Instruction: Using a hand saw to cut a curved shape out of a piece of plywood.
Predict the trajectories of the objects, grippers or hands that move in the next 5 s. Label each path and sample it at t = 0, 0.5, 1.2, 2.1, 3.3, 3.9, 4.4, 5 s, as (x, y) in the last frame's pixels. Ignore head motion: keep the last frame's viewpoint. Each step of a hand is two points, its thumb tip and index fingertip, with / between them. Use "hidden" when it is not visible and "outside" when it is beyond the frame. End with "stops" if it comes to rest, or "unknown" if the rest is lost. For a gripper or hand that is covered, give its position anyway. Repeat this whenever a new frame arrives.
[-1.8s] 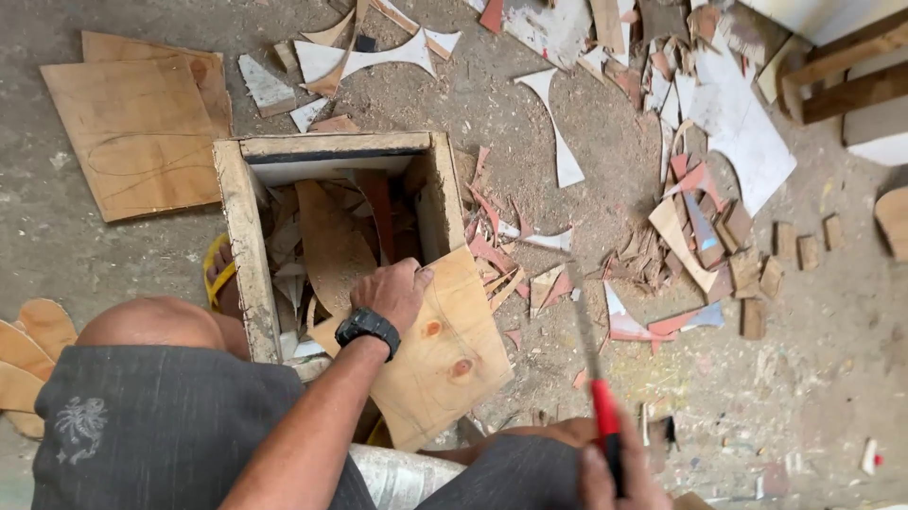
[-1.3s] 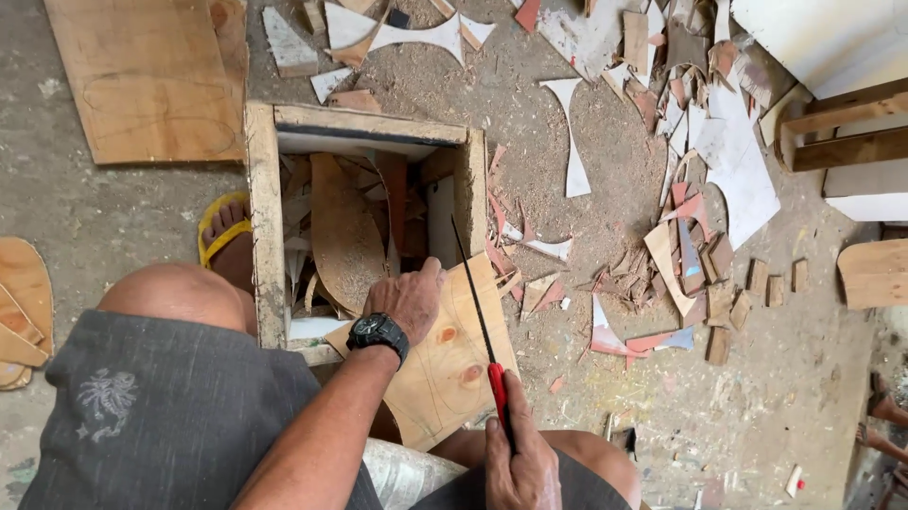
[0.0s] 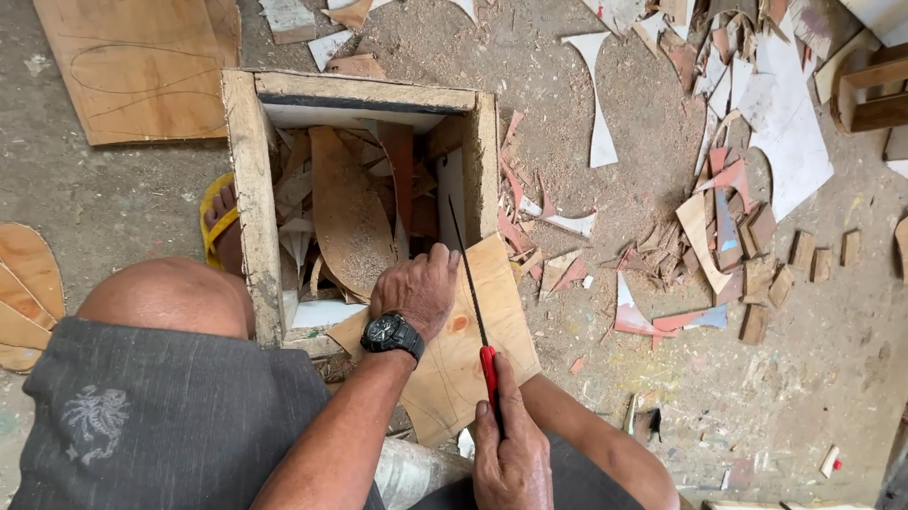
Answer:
red-and-black-handled hand saw: (482, 333) (480, 335) (476, 313) (463, 258) (491, 310) (480, 318) (470, 274) (473, 274)
right hand: (486, 407)/(503, 354) (484, 410)/(497, 353) (476, 375)/(483, 324) (465, 312)/(478, 270) (493, 379)/(512, 329) (476, 387)/(497, 331) (462, 330)/(482, 285) (468, 332)/(492, 289)

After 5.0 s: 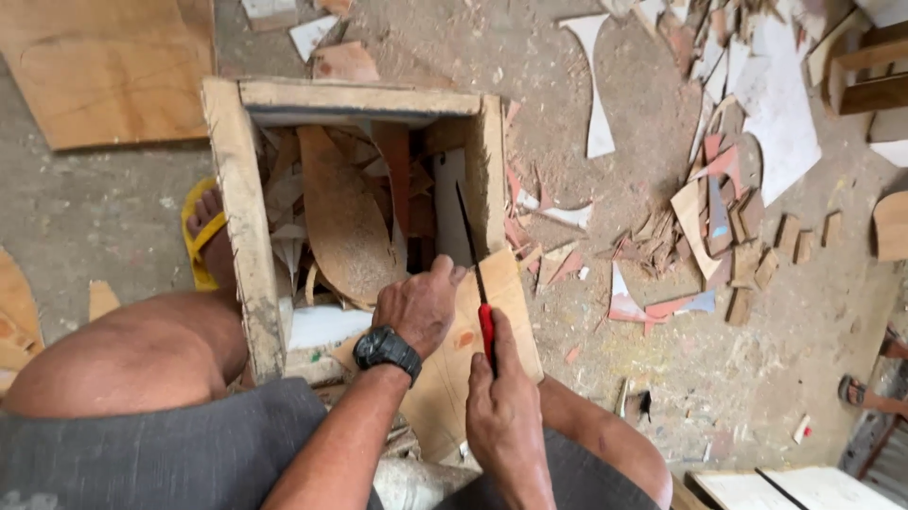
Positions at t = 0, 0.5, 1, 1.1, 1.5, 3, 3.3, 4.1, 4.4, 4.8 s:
red-and-black-handled hand saw: (482, 293) (484, 309) (486, 332) (485, 301) (488, 351) (470, 269) (485, 307) (469, 291) stops
right hand: (480, 356)/(501, 307) (476, 375)/(495, 320) (482, 404)/(509, 348) (486, 376)/(501, 328) (487, 425)/(508, 372) (464, 318)/(486, 282) (483, 372)/(503, 325) (463, 349)/(483, 301) (461, 350)/(486, 305) (477, 344)/(495, 299)

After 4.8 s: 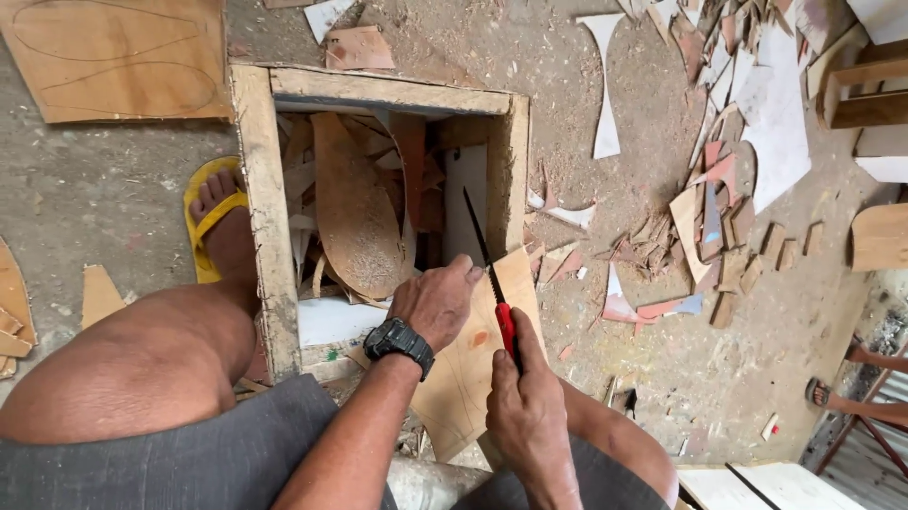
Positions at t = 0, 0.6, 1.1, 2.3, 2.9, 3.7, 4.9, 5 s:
red-and-black-handled hand saw: (498, 293) (489, 266) (511, 299) (521, 346) (523, 365) (506, 344) (501, 334) (491, 299)
right hand: (504, 352)/(518, 306) (489, 314)/(504, 276) (517, 363)/(535, 317) (523, 424)/(543, 370) (529, 443)/(545, 392) (510, 416)/(517, 359) (501, 398)/(514, 348) (489, 359)/(501, 308)

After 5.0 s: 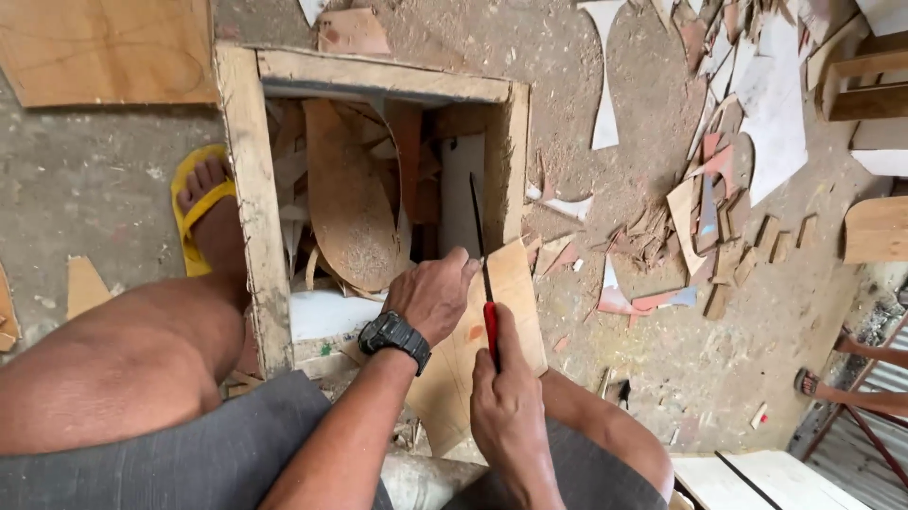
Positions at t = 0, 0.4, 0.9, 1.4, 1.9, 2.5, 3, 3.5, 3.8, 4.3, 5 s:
red-and-black-handled hand saw: (488, 292) (503, 357) (491, 291) (507, 365) (492, 294) (501, 329) (490, 295) (500, 345) (502, 338) (501, 344) (504, 378)
right hand: (485, 353)/(499, 301) (510, 432)/(516, 382) (495, 365)/(518, 312) (518, 448)/(528, 400) (496, 362)/(513, 317) (502, 408)/(524, 357) (490, 368)/(503, 309) (504, 417)/(515, 363) (504, 415)/(522, 358) (505, 426)/(522, 366) (512, 464)/(524, 404)

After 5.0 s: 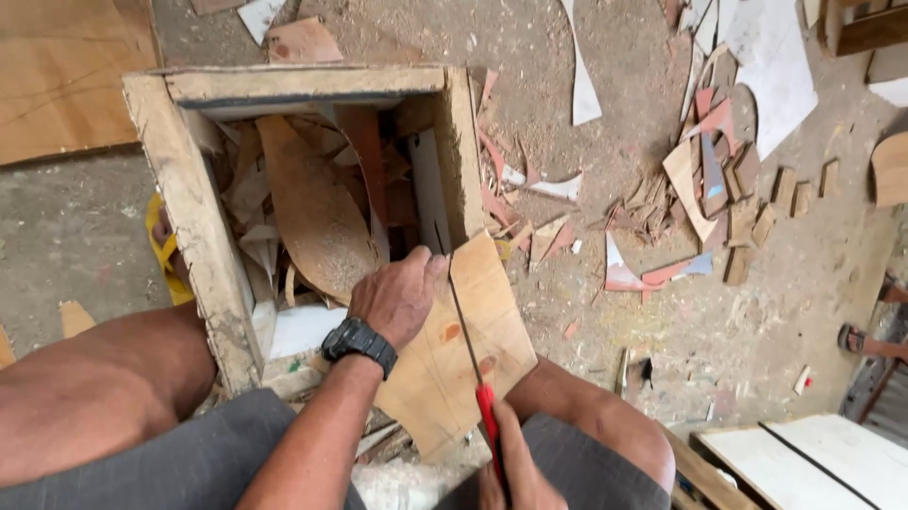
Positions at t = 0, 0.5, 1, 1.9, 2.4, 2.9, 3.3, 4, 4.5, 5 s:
red-and-black-handled hand saw: (477, 371) (468, 331) (499, 419) (494, 380) (451, 297) (491, 356) (454, 288) (506, 341) (469, 285) (465, 280)
small knotted plywood piece with pencil outlines: (441, 347) (444, 342) (438, 355) (443, 346) (440, 343) (441, 346) (443, 345) (459, 348) stops
left hand: (444, 257)/(420, 280) (442, 258)/(418, 280) (436, 257)/(418, 285) (433, 268)/(420, 288) (431, 273)/(421, 289) (434, 270)/(420, 291) (437, 271)/(427, 295) (454, 274)/(435, 296) stops
right hand: (490, 458)/(499, 396) (474, 419)/(485, 357) outside/(516, 453) (517, 466)/(524, 412) (470, 376)/(474, 312) (520, 437)/(516, 376) (478, 359)/(476, 297) (518, 404)/(517, 341) (489, 345)/(491, 291) (487, 345)/(484, 288)

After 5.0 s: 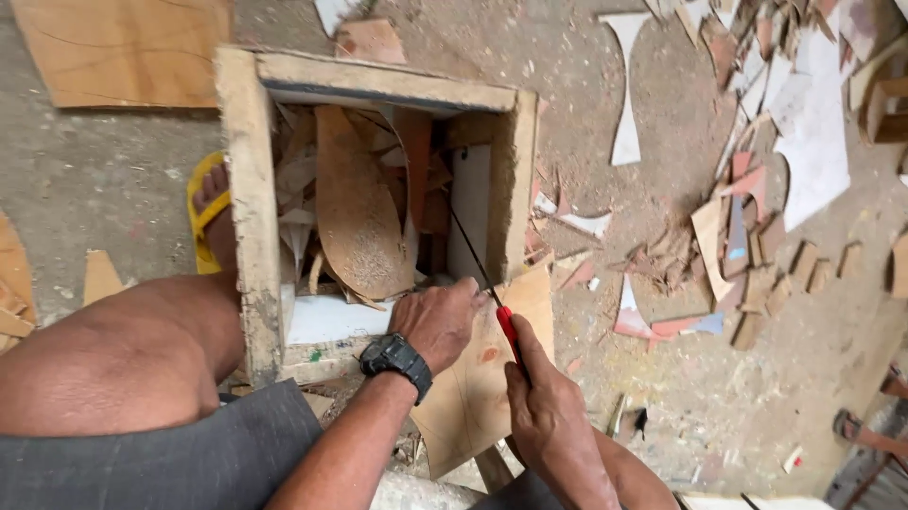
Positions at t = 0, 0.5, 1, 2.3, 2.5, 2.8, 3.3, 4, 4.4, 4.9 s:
red-and-black-handled hand saw: (497, 297) (496, 299) (532, 295) (532, 366) (527, 369) (503, 305) (502, 315) (511, 327) (501, 304) (536, 370)
right hand: (509, 366)/(514, 308) (509, 367)/(512, 310) (551, 368)/(556, 310) (557, 447)/(548, 379) (552, 439)/(546, 374) (525, 386)/(518, 325) (515, 376)/(514, 314) (529, 409)/(517, 347) (519, 379)/(515, 320) (548, 445)/(547, 385)

